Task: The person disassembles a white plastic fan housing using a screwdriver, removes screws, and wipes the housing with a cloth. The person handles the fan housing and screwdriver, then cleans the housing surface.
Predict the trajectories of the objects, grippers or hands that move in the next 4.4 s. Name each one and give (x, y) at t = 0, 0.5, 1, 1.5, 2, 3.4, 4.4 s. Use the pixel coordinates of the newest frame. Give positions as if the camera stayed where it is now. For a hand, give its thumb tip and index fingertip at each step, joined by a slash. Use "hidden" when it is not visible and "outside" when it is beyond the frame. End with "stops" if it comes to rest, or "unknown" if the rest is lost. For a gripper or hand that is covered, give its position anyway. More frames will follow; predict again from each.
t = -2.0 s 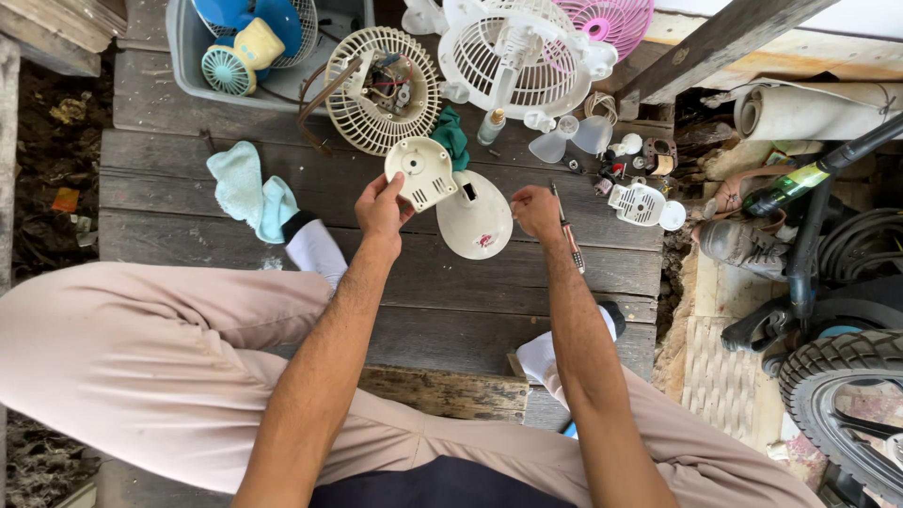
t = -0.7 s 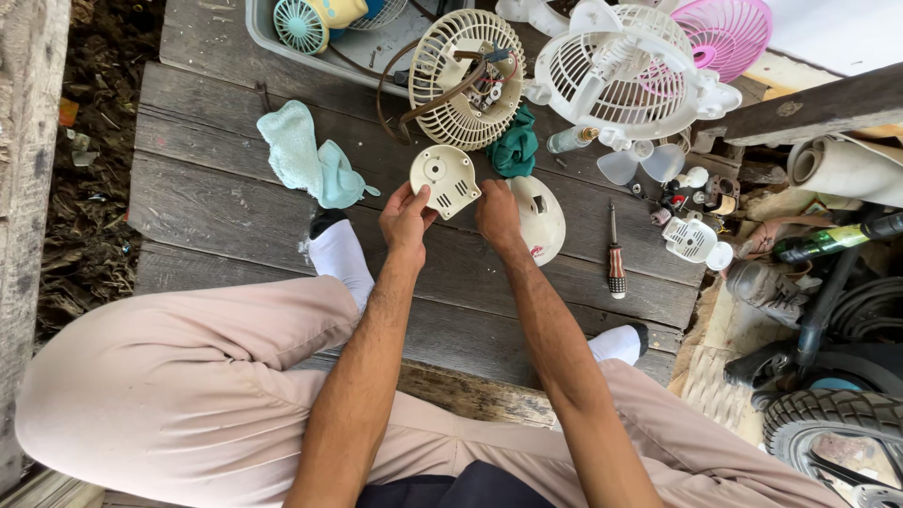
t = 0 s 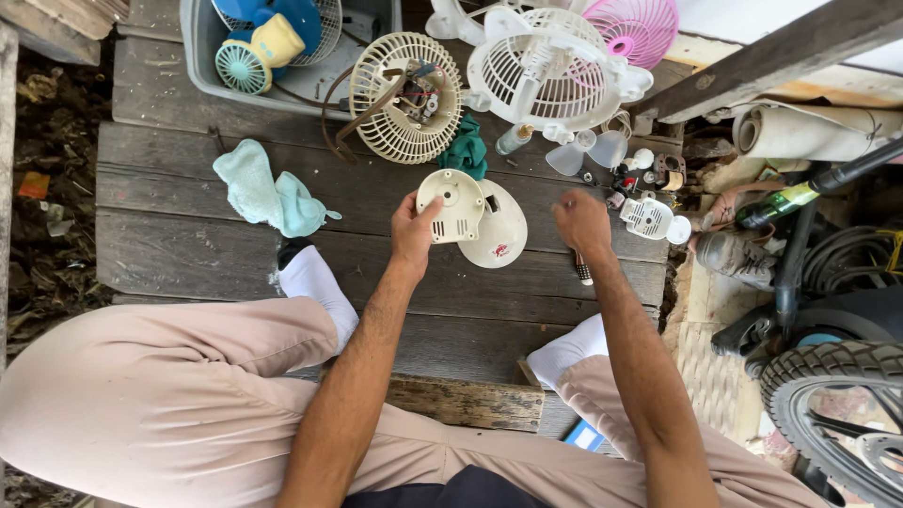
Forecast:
white plastic fan motor housing: (451, 206) (471, 213) (535, 158) (598, 116) (612, 118) (588, 137) (544, 153)
red-handled screwdriver: (580, 258) (571, 229) (624, 182) (746, 251) (751, 258) (721, 205) (689, 203)
left hand: (434, 197)/(433, 190) (466, 204)/(468, 194) (530, 155)/(535, 133) (586, 119)/(591, 69) (592, 134)/(617, 72) (568, 155)/(583, 91) (534, 162)/(531, 132)
right hand: (554, 207)/(564, 200) (567, 244)/(578, 224) (615, 200)/(614, 165) (728, 248)/(708, 190) (739, 243)/(704, 190) (728, 202)/(736, 208) (635, 203)/(646, 194)

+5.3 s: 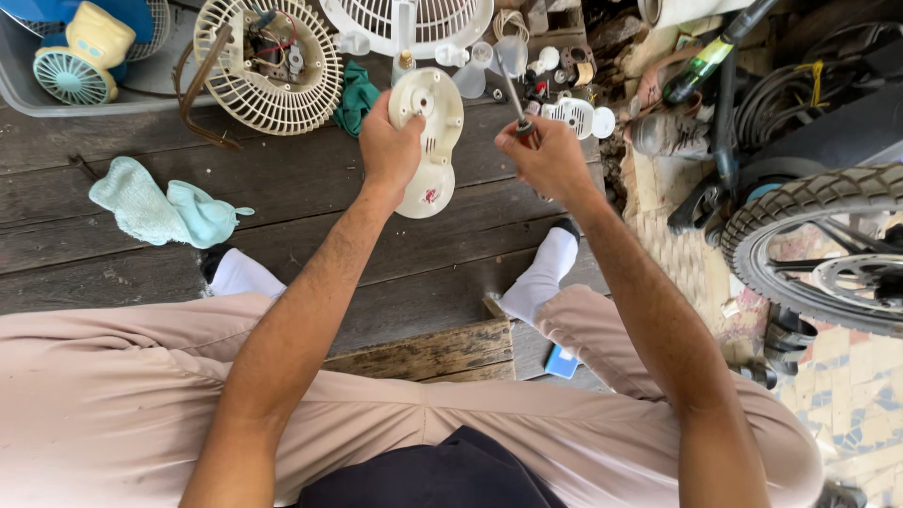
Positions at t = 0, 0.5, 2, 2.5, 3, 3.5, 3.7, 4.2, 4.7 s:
white plastic fan motor housing: (427, 113) (423, 168) (394, 169) (389, 163) (333, 115) outside outside hidden hidden
red-handled screwdriver: (521, 121) (467, 255) (475, 145) (472, 142) (441, 103) (300, 119) (208, 170) outside outside
left hand: (421, 117)/(417, 95) (415, 166)/(411, 146) (389, 171)/(384, 159) (383, 165)/(381, 154) (325, 124)/(322, 97) outside unknown
right hand: (500, 141)/(505, 145) (470, 263)/(464, 254) (475, 150)/(476, 146) (470, 149)/(474, 143) (427, 116)/(434, 93) (319, 163)/(262, 46) (227, 206)/(94, 51) outside (43, 164)/outside

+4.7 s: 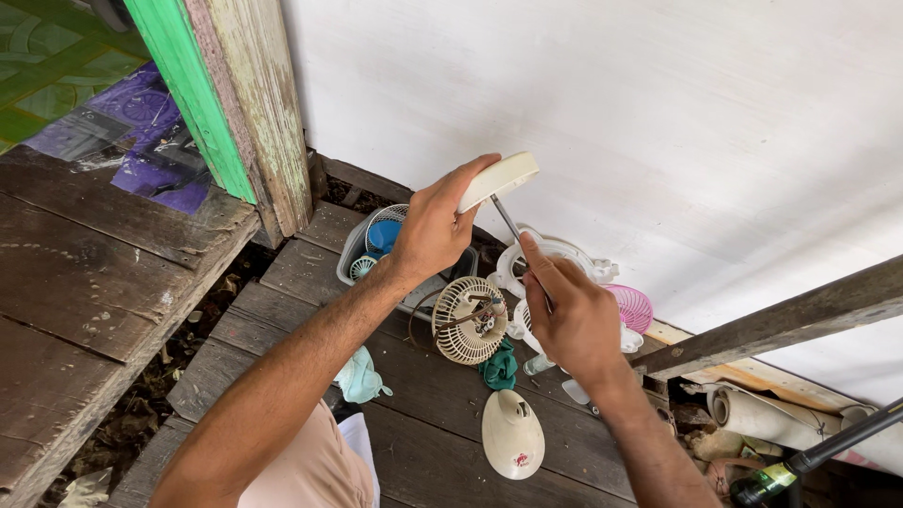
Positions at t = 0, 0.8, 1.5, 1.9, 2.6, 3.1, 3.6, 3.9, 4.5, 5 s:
white plastic fan motor housing: (498, 181) (484, 178) (490, 211) (497, 226) (490, 248) (500, 332) (515, 354) (507, 355) (506, 352) (504, 348)
red-handled screwdriver: (519, 244) (526, 248) (533, 223) (522, 222) (552, 245) (566, 370) (560, 412) (557, 413) (564, 408) (572, 432)
left hand: (482, 201)/(493, 156) (472, 196)/(474, 152) (491, 218)/(481, 187) (504, 248)/(496, 205) (480, 246)/(477, 217) (493, 324)/(500, 305) (509, 347)/(514, 330) (502, 349)/(507, 333) (500, 348)/(505, 331) (499, 344)/(500, 326)
right hand: (530, 279)/(528, 233) (532, 261)/(546, 255) (506, 226)/(514, 244) (497, 234)/(506, 234) (523, 255)/(528, 259) (555, 387)/(560, 385) (556, 421)/(562, 417) (555, 422)/(560, 414) (564, 422)/(569, 406) (540, 370)/(557, 349)

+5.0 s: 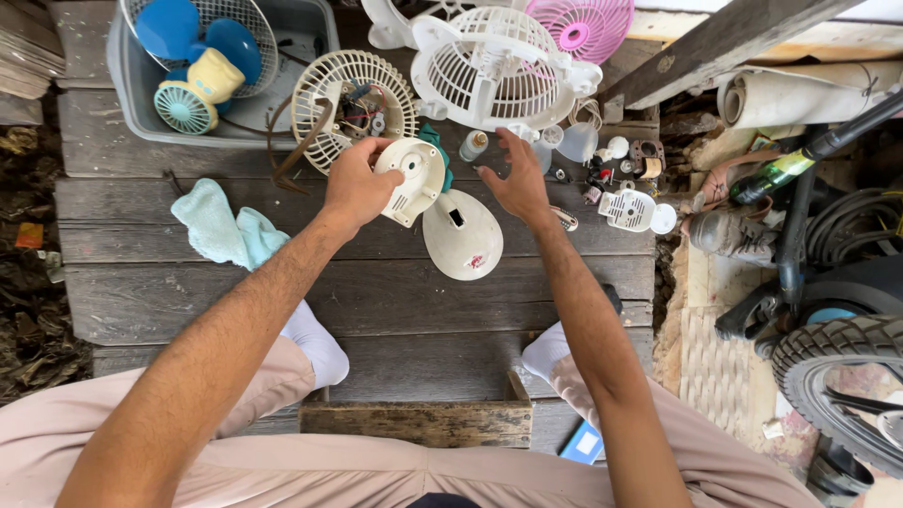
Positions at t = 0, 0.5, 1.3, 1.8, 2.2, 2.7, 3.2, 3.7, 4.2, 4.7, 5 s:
white plastic fan motor housing: (411, 179) (400, 158) (307, 26) (288, 12) outside outside outside outside outside (153, 3) (104, 3)
clear spray bottle with gold nozzle: (473, 145) (480, 142) (514, 68) outside outside outside (423, 33) outside (413, 13) (462, 9) (371, 28)
left hand: (400, 178)/(395, 148) (381, 144)/(385, 126) outside outside outside outside outside unknown
right hand: (482, 173)/(498, 134) (484, 130)/(488, 104) outside outside/(442, 40) outside/(461, 28) outside/(420, 50) (271, 2)/(408, 102) outside/(470, 43) outside/(412, 56) outside/(473, 60) (301, 40)/(358, 76)

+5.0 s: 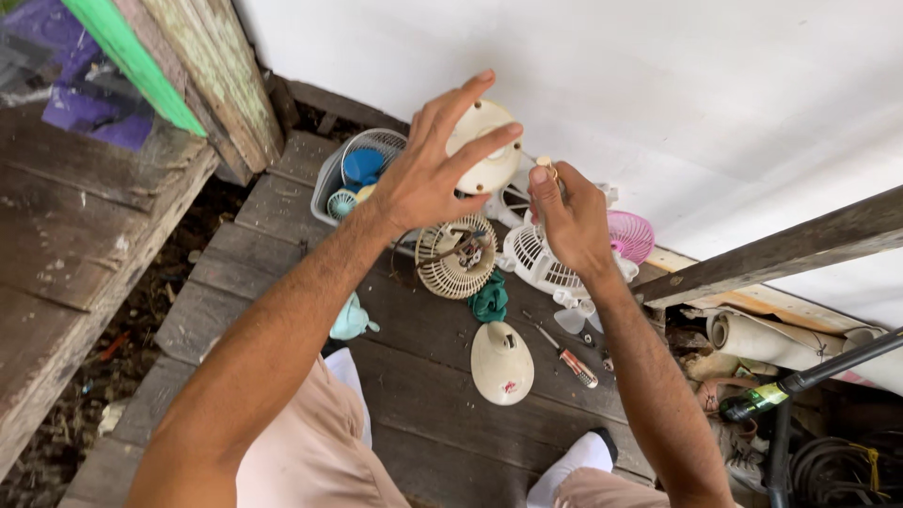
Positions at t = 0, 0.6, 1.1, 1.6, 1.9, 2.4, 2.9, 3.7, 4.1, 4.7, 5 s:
white plastic fan motor housing: (483, 147) (391, 168) (414, 208) (415, 221) (415, 223) (412, 216) (433, 189) (455, 212) (457, 195) (415, 182) (410, 156)
clear spray bottle with gold nozzle: (545, 183) (456, 307) (440, 315) (440, 333) stops
dark teal cloth: (488, 298) (488, 298) (488, 298) (478, 262) (484, 278) (502, 266) (389, 196) (349, 247) (380, 196) (406, 149) (332, 187)
left hand: (485, 198)/(516, 132) (400, 203)/(416, 149) (414, 242)/(439, 196) (418, 254)/(436, 209) (417, 257)/(436, 214) (419, 248)/(431, 202) (448, 234)/(449, 164) (403, 171)/(448, 194) (400, 175)/(434, 165) (391, 160)/(411, 143) (355, 147)/(378, 129)
right hand: (535, 176)/(536, 197) (447, 316)/(448, 289) (433, 324)/(439, 299) (488, 310)/(484, 302) (492, 320)/(494, 300) (525, 286)/(527, 280) (475, 257)/(453, 226) (439, 260)/(423, 222) (430, 225)/(441, 173) (434, 179)/(447, 136) (400, 206)/(399, 167)

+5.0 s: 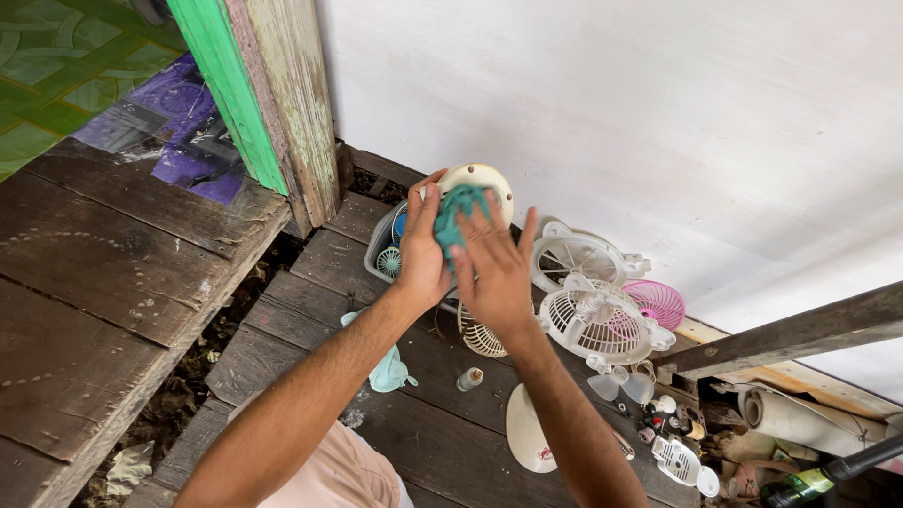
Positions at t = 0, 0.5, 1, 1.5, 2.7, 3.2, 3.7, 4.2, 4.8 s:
white plastic fan motor housing: (473, 202) (462, 189) (439, 204) (460, 199) (475, 188) (476, 193) (471, 188) (480, 188) (482, 177)
dark teal cloth: (461, 216) (450, 191) (425, 186) (473, 178) (504, 192) (525, 168) (511, 189) (528, 193) (494, 207)
left hand: (427, 192)/(446, 178) (423, 182)/(439, 158) (484, 248)/(454, 170) (485, 226)/(472, 171) (473, 185)/(482, 157) (457, 183)/(471, 155) (448, 174)/(461, 149) (461, 179)/(472, 150) (458, 171)/(469, 144)
right hand: (461, 244)/(462, 211) (444, 229)/(448, 186) (444, 210)/(439, 177) (488, 168)/(488, 156) (489, 222)/(510, 190) (518, 193)/(536, 156) (500, 218)/(503, 192) (514, 217)/(522, 192) (469, 246)/(476, 214)

